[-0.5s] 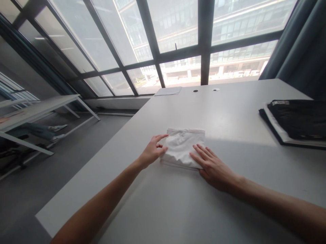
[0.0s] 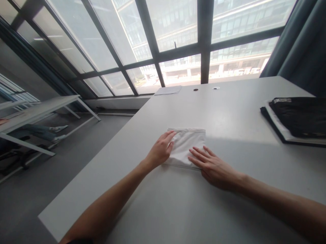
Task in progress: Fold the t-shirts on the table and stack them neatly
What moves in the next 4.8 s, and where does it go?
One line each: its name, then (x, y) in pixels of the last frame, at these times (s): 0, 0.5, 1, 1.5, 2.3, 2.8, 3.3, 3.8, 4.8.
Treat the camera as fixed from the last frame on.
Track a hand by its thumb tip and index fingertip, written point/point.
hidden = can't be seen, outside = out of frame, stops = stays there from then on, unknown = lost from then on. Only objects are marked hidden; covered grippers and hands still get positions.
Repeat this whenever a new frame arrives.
white t-shirt: (184, 146) (181, 147) (181, 147) (181, 147) (181, 147) (181, 147) (181, 147) (180, 150) (292, 117)
left hand: (175, 143)/(179, 135) (185, 139)/(186, 129) (193, 145)/(195, 134) (200, 157)/(205, 143) (182, 139)/(182, 130) (181, 139)/(182, 130) (168, 136)/(165, 130) (170, 141)/(168, 130) (241, 118)/(225, 104)
right hand: (205, 169)/(188, 160) (195, 158)/(188, 144) (205, 126)/(201, 125) (199, 135)/(195, 128) (184, 157)/(180, 144) (185, 156)/(180, 144) (204, 142)/(203, 141) (198, 143)/(201, 142) (301, 116)/(281, 99)

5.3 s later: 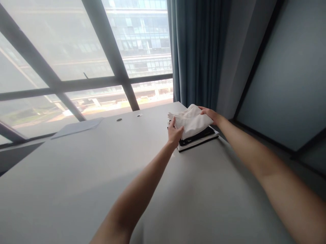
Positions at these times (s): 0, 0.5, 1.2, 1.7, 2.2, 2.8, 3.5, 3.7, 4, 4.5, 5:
right hand: (200, 115)/(194, 109) (199, 125)/(198, 118) (188, 121)/(187, 116) (187, 124)/(186, 121) (159, 164)/(158, 156) (143, 194)/(145, 178) (142, 195)/(143, 179) (141, 196)/(143, 180) (142, 200)/(143, 183) (144, 197)/(145, 180) (144, 196)/(145, 180)

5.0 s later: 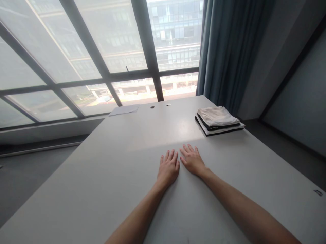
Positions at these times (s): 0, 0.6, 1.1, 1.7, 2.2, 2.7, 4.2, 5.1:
white t-shirt: (218, 117) (218, 117) (218, 117) (220, 115) (209, 112) (142, 114) (99, 157) (99, 157)
black t-shirt with yellow print: (217, 127) (217, 127) (217, 127) (217, 127) (217, 127) (217, 127) (220, 117) (91, 120)
left hand: (178, 162)/(178, 152) (178, 162)/(178, 152) (184, 141)/(186, 135) (210, 118)/(210, 113) (194, 99)/(194, 100) (119, 77)/(122, 79) (216, 123)/(215, 122) (56, 71)/(64, 73)
right hand: (181, 158)/(180, 149) (181, 158)/(180, 150) (194, 143)/(192, 141) (196, 138)/(195, 137) (188, 148)/(184, 145) (183, 158)/(178, 159) unknown

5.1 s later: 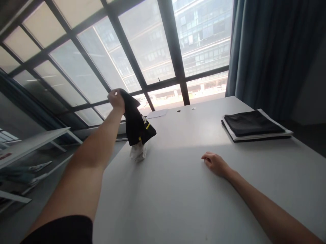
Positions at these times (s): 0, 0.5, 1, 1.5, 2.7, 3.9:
black t-shirt with yellow print: (137, 122) (142, 144) (143, 143) (143, 143) hidden hidden
plain black t-shirt: (252, 123) (252, 123) (252, 123) (253, 119) (137, 144) (107, 162)
white t-shirt: (259, 137) (259, 137) (259, 137) (259, 137) (251, 124) (138, 136)
left hand: (120, 92)/(124, 92) (143, 143)/(138, 139) (202, 125)/(204, 122) (241, 119)/(243, 119) (148, 146)/(145, 140) (139, 145)/(136, 141)

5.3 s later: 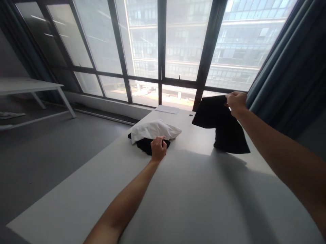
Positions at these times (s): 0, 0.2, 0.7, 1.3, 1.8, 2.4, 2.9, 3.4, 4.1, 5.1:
black t-shirt with small red mark: hidden (195, 104) (153, 136) (153, 132) (159, 127) (159, 127) (159, 127) (159, 127) (159, 127) (155, 127)
left hand: (163, 142)/(164, 137) (148, 140)/(147, 134) (116, 135)/(105, 128) (164, 142)/(165, 132) (176, 139)/(174, 131) (195, 165)/(196, 158) (196, 166)/(198, 161) (196, 166)/(199, 165) (189, 155)/(189, 149) (153, 119)/(146, 120)

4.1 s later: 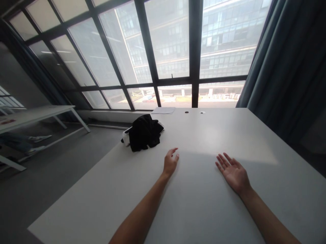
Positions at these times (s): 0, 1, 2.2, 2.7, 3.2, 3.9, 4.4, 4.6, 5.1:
black t-shirt with small red mark: (145, 132) (146, 131) (180, 147) (180, 148) (191, 156) (196, 157) (197, 157) (197, 156) (199, 158)
left hand: (177, 155)/(177, 149) (142, 125)/(136, 127) (188, 147)/(188, 142) (179, 148)/(177, 142) (192, 156)/(189, 149) stops
right hand: (231, 160)/(225, 153) (231, 156)/(225, 151) (233, 158)/(227, 154) (232, 157)/(227, 154) (205, 168)/(208, 156) (232, 173)/(235, 170) (219, 159)/(222, 160) (231, 154)/(232, 153) (218, 164)/(218, 160)

